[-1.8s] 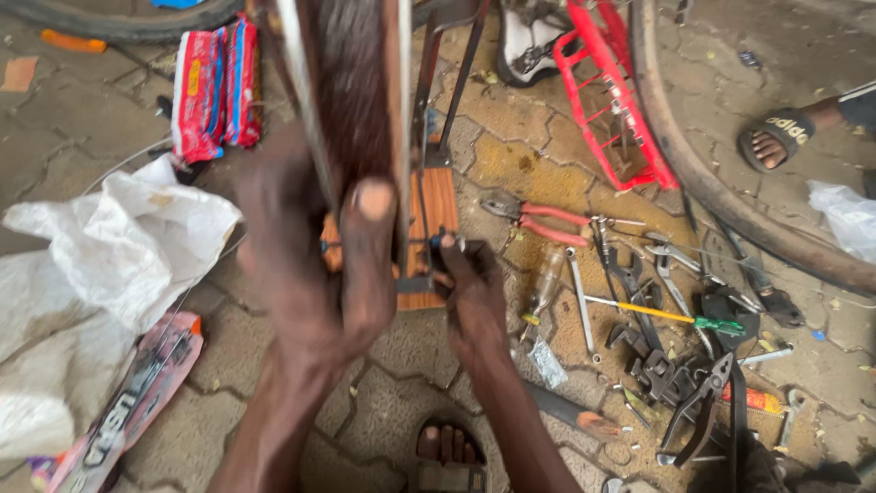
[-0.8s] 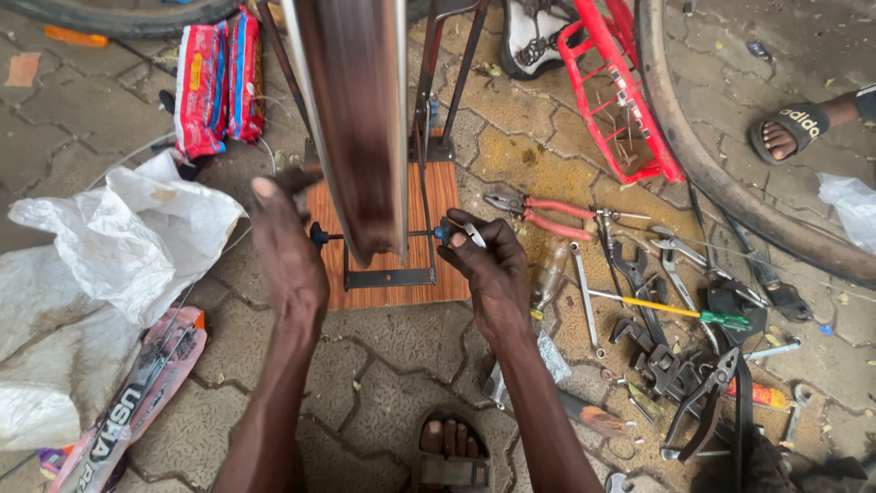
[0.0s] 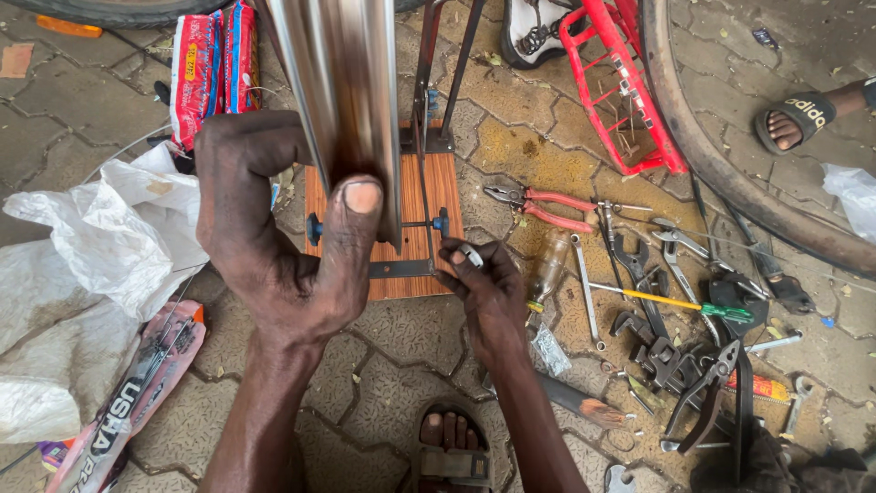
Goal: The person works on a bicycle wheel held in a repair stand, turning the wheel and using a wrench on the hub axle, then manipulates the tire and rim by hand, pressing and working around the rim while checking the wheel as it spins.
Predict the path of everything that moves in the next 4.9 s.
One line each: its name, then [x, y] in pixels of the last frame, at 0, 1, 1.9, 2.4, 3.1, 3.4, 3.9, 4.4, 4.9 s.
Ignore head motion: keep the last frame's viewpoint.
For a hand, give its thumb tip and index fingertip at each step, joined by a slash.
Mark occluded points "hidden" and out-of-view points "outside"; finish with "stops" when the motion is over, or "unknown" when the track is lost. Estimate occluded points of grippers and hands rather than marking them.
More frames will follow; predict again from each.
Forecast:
rusty spoked bicycle wheel rim: [345, 103] [351, 107] [340, 103] [341, 101] [337, 95] [339, 85] [348, 70] [333, 86] [334, 90]
round silver spoke wrench: [472, 256] [458, 275] [459, 269] [460, 268] [460, 266] [459, 263] [463, 244] [469, 221] [463, 213]
left hand: [366, 177]/[323, 164] [364, 224]/[367, 202] [371, 244]/[365, 221] [370, 258]/[368, 239] [368, 221]/[373, 195] [373, 214]/[380, 195] [300, 189]/[331, 181] [382, 210]/[377, 193] [372, 187]/[383, 172]
right hand: [457, 259]/[466, 263] [447, 275]/[453, 280] [445, 273]/[455, 277] [445, 272]/[455, 276] [445, 270]/[456, 275] [444, 268]/[455, 274] [479, 255]/[468, 254] [461, 244]/[476, 212] [454, 236]/[500, 177]

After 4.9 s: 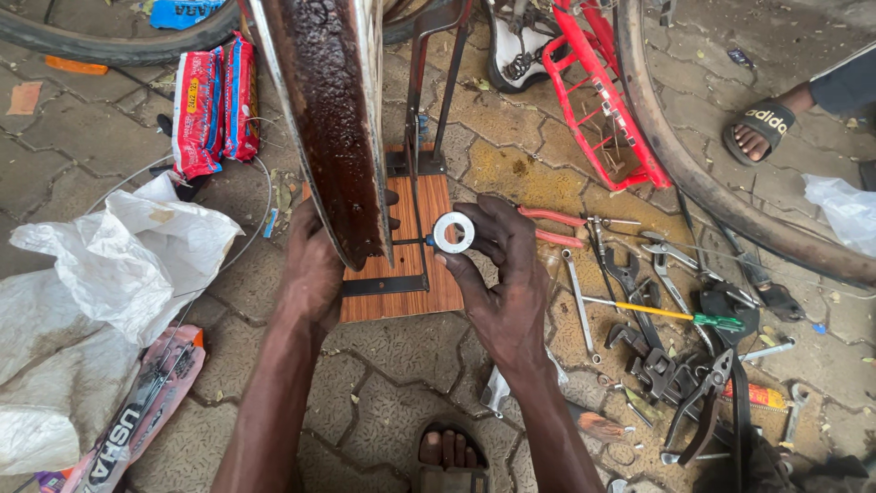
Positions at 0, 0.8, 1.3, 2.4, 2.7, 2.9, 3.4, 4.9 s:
rusty spoked bicycle wheel rim: [328, 120] [362, 66] [341, 23] outside outside outside outside outside
round silver spoke wrench: [453, 233] [452, 172] [448, 146] hidden hidden hidden hidden hidden
left hand: [366, 210]/[377, 195] [289, 204]/[316, 155] [358, 178]/[335, 126] [344, 40]/outside outside outside outside outside
right hand: [446, 254]/[487, 198] [444, 209]/[458, 144] [417, 184]/[461, 110] outside [361, 36]/outside [350, 8]/outside outside outside

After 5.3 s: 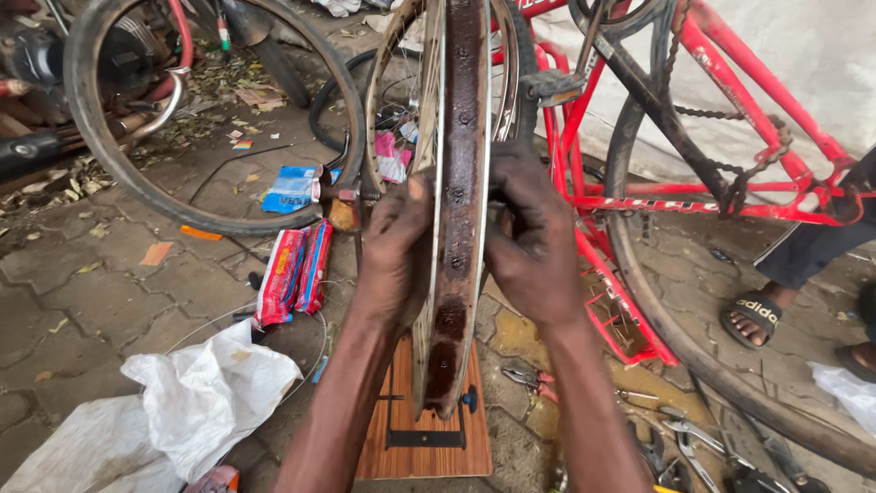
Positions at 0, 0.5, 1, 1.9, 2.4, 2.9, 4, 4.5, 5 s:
rusty spoked bicycle wheel rim: [461, 192] [459, 188] [465, 186] [458, 205] [458, 181] [460, 183] [460, 171] [457, 194] [456, 194]
round silver spoke wrench: hidden [431, 180] [434, 183] hidden hidden hidden hidden [491, 165] hidden
left hand: [418, 173]/[458, 191] [392, 167]/[434, 191] [389, 160]/[450, 173] [483, 321]/[422, 231] [486, 266]/[432, 159] [490, 262]/[438, 164] [488, 231]/[436, 138] [421, 157]/[450, 159] [434, 53]/[439, 91]
right hand: [467, 221]/[462, 179] [425, 201]/[449, 146] [432, 200]/[465, 163] [453, 162]/[460, 145] [461, 216]/[461, 168] [477, 201]/[473, 171] [483, 172]/[474, 154] [485, 189]/[489, 167] [448, 233]/[445, 212]

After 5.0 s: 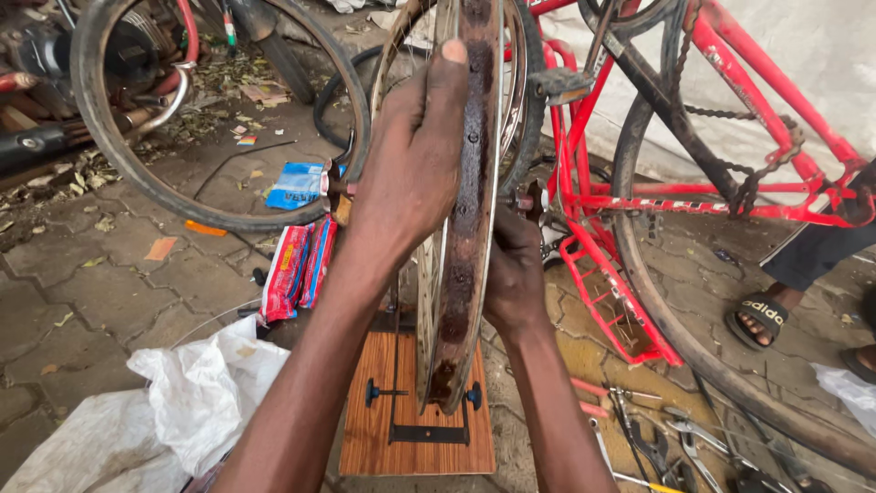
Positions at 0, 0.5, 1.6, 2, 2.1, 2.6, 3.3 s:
rusty spoked bicycle wheel rim: [468, 192] [467, 188] [468, 197] [461, 206] [466, 217] [483, 233] [470, 225]
left hand: [451, 49]/[452, 88] [452, 49]/[453, 88] [447, 47]/[444, 58] [453, 64]/[447, 94] [454, 70]/[447, 96] [459, 49]/[452, 77] [455, 20]/[442, 38]
right hand: [457, 231]/[454, 210] [469, 218]/[469, 183] [454, 202]/[473, 153] [475, 240]/[458, 188] [482, 242]/[462, 183] [493, 244]/[516, 228] [475, 222]/[445, 195]

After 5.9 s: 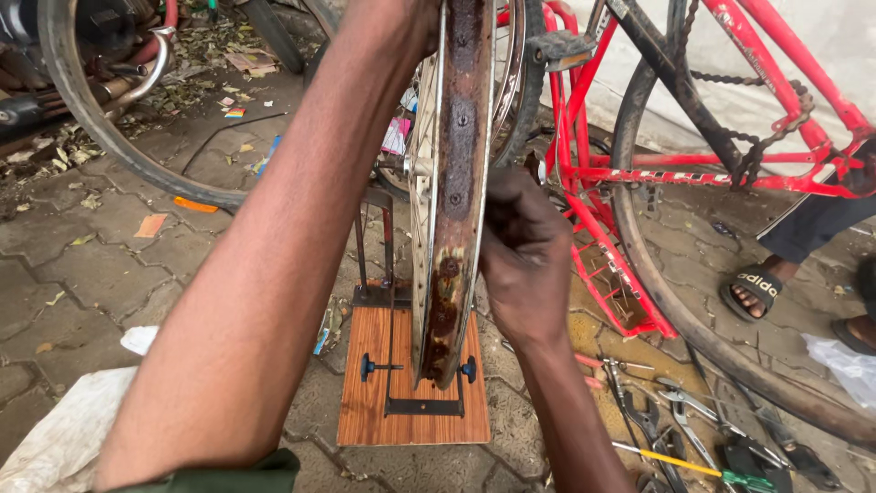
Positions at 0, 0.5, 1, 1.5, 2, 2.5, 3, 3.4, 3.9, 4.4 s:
rusty spoked bicycle wheel rim: hidden hidden [462, 208] [463, 177] [461, 166] [461, 189] [459, 189] [464, 166] stops
right hand: [459, 213]/[465, 200] [479, 214]/[477, 192] [505, 217]/[517, 179] [484, 197]/[485, 154] [465, 207]/[475, 170] [496, 174]/[489, 164] [470, 174]/[435, 126] [460, 181]/[429, 129] [436, 150]/[447, 122] [468, 172]/[478, 164]

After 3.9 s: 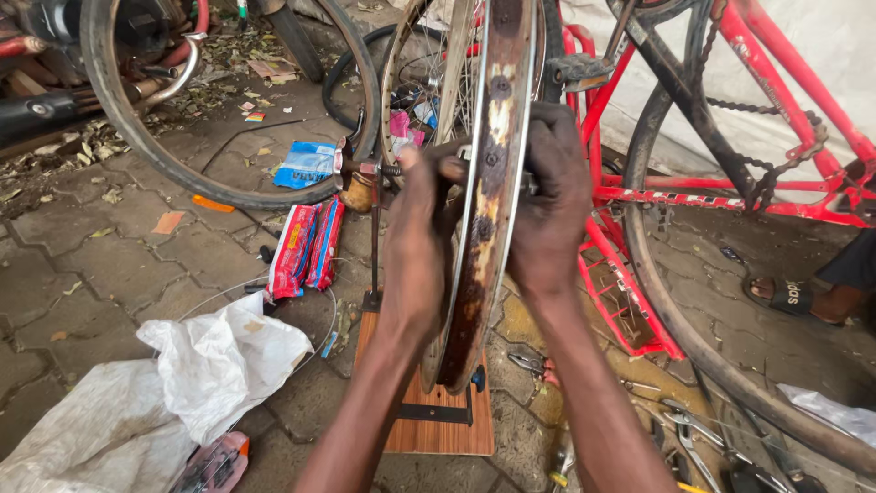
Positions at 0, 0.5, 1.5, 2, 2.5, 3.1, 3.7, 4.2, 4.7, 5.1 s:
rusty spoked bicycle wheel rim: [489, 178] [488, 185] [489, 211] [489, 175] [487, 175] [495, 181] [492, 169] [494, 158] [487, 168] [486, 182]
round silver spoke wrench: [464, 153] hidden hidden hidden hidden hidden [467, 134] hidden hidden hidden
left hand: [426, 154]/[477, 159] [468, 131]/[506, 158] [523, 278]/[450, 164] [511, 269]/[465, 158] [514, 255]/[413, 145] [462, 139]/[487, 181] [482, 215]/[446, 138] [519, 265]/[481, 181] [537, 251]/[458, 133] [458, 191]/[454, 130]
right hand: [465, 161]/[478, 135] [494, 184]/[504, 177] [495, 211]/[496, 178] [489, 199]/[490, 173] [494, 142]/[462, 131] [493, 198]/[500, 145] [496, 162]/[492, 130] [485, 129]/[440, 124] [514, 144]/[506, 128] [494, 161]/[500, 129]

